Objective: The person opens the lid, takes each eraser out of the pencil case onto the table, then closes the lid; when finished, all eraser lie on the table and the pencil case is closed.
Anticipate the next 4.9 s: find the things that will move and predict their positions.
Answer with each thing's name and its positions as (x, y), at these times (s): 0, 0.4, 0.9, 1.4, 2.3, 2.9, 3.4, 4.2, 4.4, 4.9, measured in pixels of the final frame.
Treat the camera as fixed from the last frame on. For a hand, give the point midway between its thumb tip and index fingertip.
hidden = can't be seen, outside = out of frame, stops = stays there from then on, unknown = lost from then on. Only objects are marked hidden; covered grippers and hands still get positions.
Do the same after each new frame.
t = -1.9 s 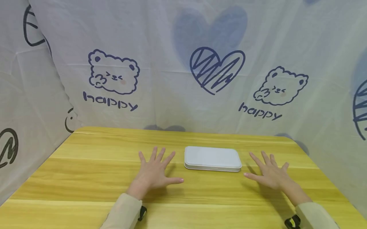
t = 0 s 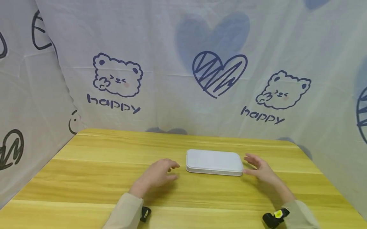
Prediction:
left hand: (178, 169) (182, 168) (188, 166) (198, 166) (213, 166) stops
right hand: (240, 159) (235, 160) (232, 161) stops

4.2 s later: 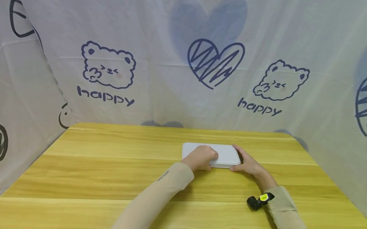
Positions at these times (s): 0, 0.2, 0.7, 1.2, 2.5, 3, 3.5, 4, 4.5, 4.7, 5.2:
white pencil case lid: (211, 153) (211, 153) (211, 153) (211, 153) (212, 152) (212, 151) (213, 150) (212, 147) (213, 143) (213, 141) (213, 138)
left hand: (208, 161) (209, 161) (210, 161) (211, 162) (211, 159) (210, 156) (210, 154) (212, 151) (212, 143) (211, 140) (208, 135)

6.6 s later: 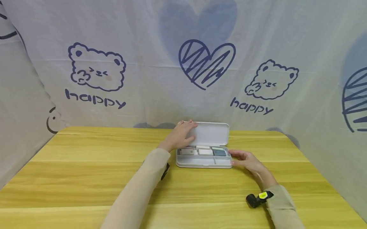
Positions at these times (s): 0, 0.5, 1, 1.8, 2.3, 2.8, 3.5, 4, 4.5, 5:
left hand: (195, 129) (195, 134) (192, 140) (182, 150) (181, 151) (181, 151) (181, 151) (183, 148) (185, 148) (186, 146)

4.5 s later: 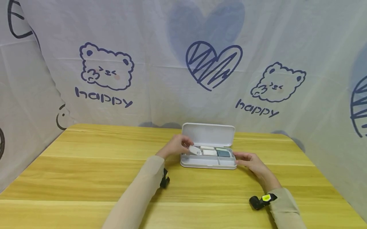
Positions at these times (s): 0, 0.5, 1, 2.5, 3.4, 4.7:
white eraser with small mark: (194, 150) (194, 150) (189, 146) (174, 148) (173, 148) hidden
left hand: (190, 148) (190, 146) (185, 141) (171, 144) (168, 142) (186, 142)

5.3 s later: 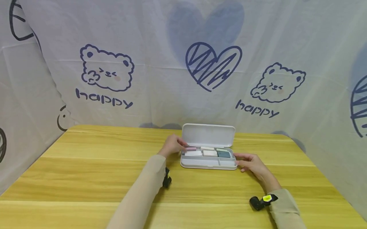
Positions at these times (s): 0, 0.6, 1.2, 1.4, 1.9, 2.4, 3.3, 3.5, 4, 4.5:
pink eraser: (190, 149) (190, 149) (191, 149) (191, 149) (191, 148) (188, 147) (185, 144) (182, 144) (176, 143) (167, 141)
left hand: (186, 147) (185, 149) (185, 148) (186, 147) (187, 146) (186, 143) (181, 140) (178, 139) (171, 138) (162, 136)

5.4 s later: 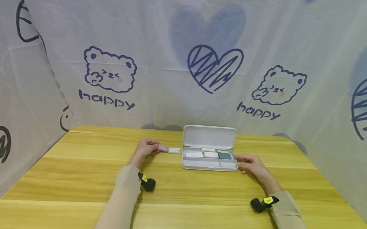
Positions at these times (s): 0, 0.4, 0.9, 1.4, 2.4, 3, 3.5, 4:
left hand: (159, 143) (159, 144) (157, 143) (164, 138) (188, 147) (188, 151) stops

